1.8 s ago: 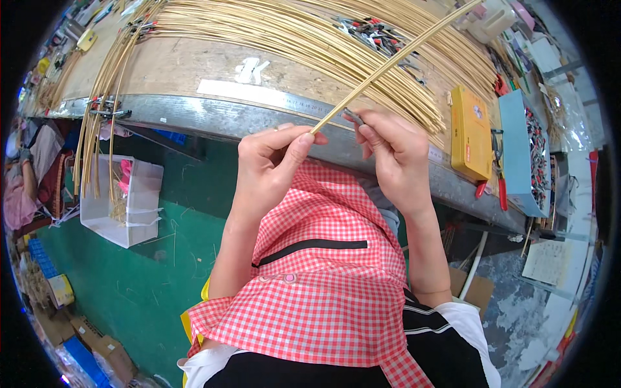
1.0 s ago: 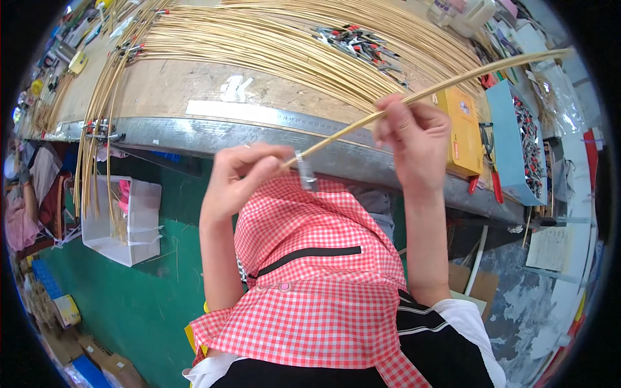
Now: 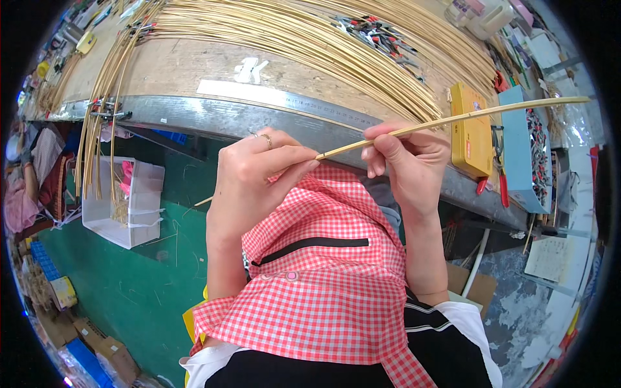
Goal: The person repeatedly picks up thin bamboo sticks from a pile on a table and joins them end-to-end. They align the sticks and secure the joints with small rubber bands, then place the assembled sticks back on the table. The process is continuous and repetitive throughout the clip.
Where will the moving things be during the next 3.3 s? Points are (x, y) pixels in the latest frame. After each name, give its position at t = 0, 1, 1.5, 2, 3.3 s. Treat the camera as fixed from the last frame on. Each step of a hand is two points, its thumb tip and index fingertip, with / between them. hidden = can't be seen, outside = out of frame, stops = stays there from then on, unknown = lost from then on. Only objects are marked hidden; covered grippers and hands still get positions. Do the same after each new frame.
bunch of thin bamboo sticks: (349, 147) (322, 99) (327, 120) (322, 128) (326, 148)
small metal spring clip: hidden hidden hidden (333, 137) (318, 167)
left hand: (306, 165)/(309, 152) (279, 131)/(285, 135) (299, 135)/(303, 136) (304, 138)/(305, 134) (282, 131)/(290, 119)
right hand: (376, 137)/(370, 128) (423, 72)/(430, 70) (346, 154)/(332, 155) (334, 148)/(322, 138) (373, 135)/(363, 128)

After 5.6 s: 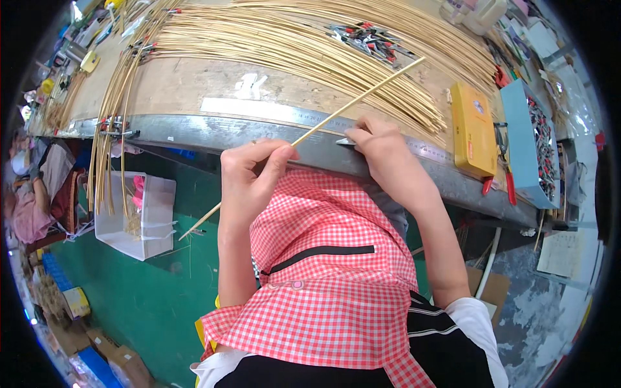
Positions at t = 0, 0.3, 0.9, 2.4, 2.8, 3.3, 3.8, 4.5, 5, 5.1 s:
bunch of thin bamboo sticks: (297, 143) (306, 150) (314, 154) (145, 154) (99, 98) hidden hidden hidden hidden hidden
small metal spring clip: (345, 142) (331, 158) (331, 162) (174, 136) hidden hidden hidden hidden hidden hidden
left hand: (289, 148)/(293, 154) (299, 154)/(301, 154) (309, 157)/(309, 156) (142, 162)/(142, 155) (89, 164)/(86, 160) (84, 184)/(82, 172) (129, 162)/(129, 147) (229, 133)/(241, 126) (252, 135)/(264, 130) (253, 136)/(265, 130)
right hand: (364, 147)/(354, 132) (347, 169)/(340, 155) (337, 170)/(329, 159) (540, 127)/(531, 111) (496, 98)/(487, 90) (439, 69)/(441, 67) (464, 35)/(466, 33) (347, 181)/(347, 177) (365, 188)/(345, 156) (365, 190)/(342, 159)

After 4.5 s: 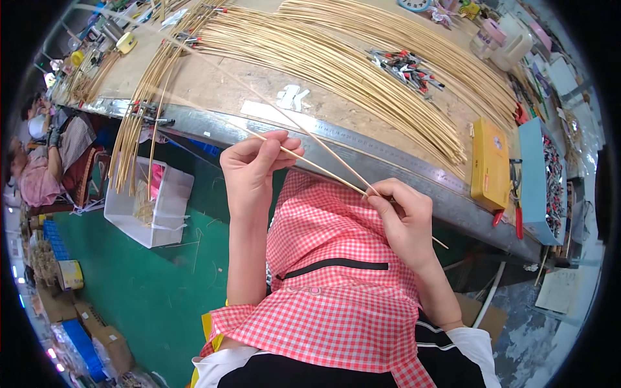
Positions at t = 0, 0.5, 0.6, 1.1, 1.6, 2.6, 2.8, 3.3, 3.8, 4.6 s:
bunch of thin bamboo sticks: (296, 145) (287, 140) (289, 141) (286, 148) (272, 146) (289, 146) (293, 147) (420, 133) (402, 113) (333, 82)
left hand: (273, 138)/(284, 133) (294, 144)/(304, 140) (295, 144)/(305, 140) (289, 144)/(299, 141) (270, 142)/(280, 137) (302, 147)/(311, 146) (307, 151)/(316, 146) (401, 159)/(407, 137) (376, 147)/(377, 137) (299, 140)/(305, 135)
right hand: (375, 198)/(375, 194) (390, 206)/(376, 175) (389, 209)/(374, 178) (374, 210)/(359, 189) (408, 125)/(406, 121) (377, 207)/(379, 194) (367, 211)/(369, 203) (436, 100)/(429, 87) (394, 123)/(391, 115) (412, 87)/(408, 83)

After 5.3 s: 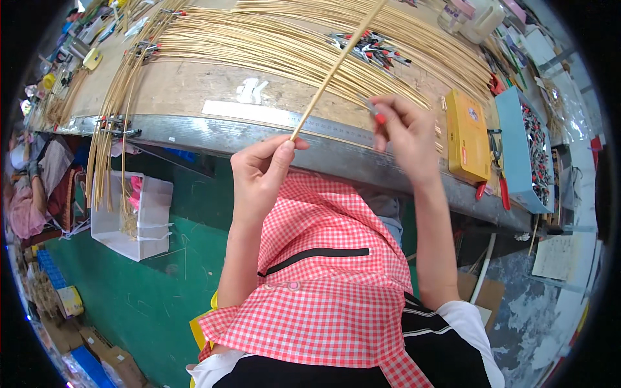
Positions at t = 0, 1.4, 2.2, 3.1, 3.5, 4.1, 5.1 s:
bunch of thin bamboo sticks: (323, 87) (375, 106) (366, 134) (356, 161) (352, 151) (323, 114) (338, 147)
red-tipped metal spring clip: (375, 112) (358, 131) hidden hidden hidden hidden hidden
left hand: (291, 143)/(302, 143) (321, 158)/(327, 156) (302, 168)/(309, 135) (318, 180)/(321, 169) (314, 173)/(318, 174) (288, 149)/(292, 148) (314, 162)/(317, 157)
right hand: (382, 110)/(371, 104) (367, 139)/(355, 126) (319, 164)/(308, 162) (378, 154)/(374, 146) (364, 145)/(356, 138) (416, 62)/(421, 60) (344, 170)/(340, 152)

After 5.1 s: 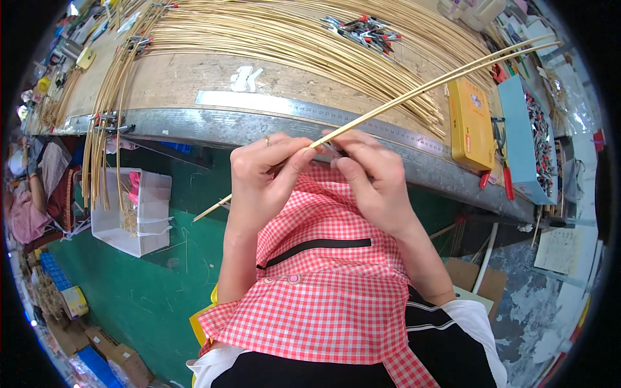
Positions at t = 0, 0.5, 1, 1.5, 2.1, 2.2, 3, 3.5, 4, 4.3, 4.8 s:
bunch of thin bamboo sticks: (335, 134) (345, 161) (334, 166) (325, 180) (276, 141) (277, 141) (298, 139) (310, 146) (311, 147) (310, 168) (324, 132)
red-tipped metal spring clip: hidden hidden (222, 213) hidden hidden hidden (213, 215) (208, 217) (210, 219) (204, 214) (202, 182)
small metal spring clip: (333, 149) hidden hidden hidden hidden hidden hidden hidden hidden hidden (393, 141)
dark metal spring clip: hidden hidden hidden hidden hidden hidden (356, 145) (330, 151) (322, 153) (333, 174) (512, 122)
left hand: (310, 151)/(312, 146) (324, 173)/(327, 145) (315, 174)/(316, 164) (322, 183)/(330, 185) (273, 144)/(280, 155) (273, 144)/(280, 153) (290, 146)/(294, 153) (305, 150)/(307, 151) (309, 150)/(311, 147) (316, 170)/(319, 169) (163, 148)/(167, 132)
right hand: (342, 158)/(337, 139) (317, 176)/(311, 170) (379, 151)/(378, 132) (338, 185)/(336, 171) (387, 41)/(383, 36) (391, 40)/(390, 35) (368, 147)/(363, 133) (336, 162)/(327, 147) (328, 165)/(324, 149) (356, 165)/(355, 143) (525, 115)/(518, 105)

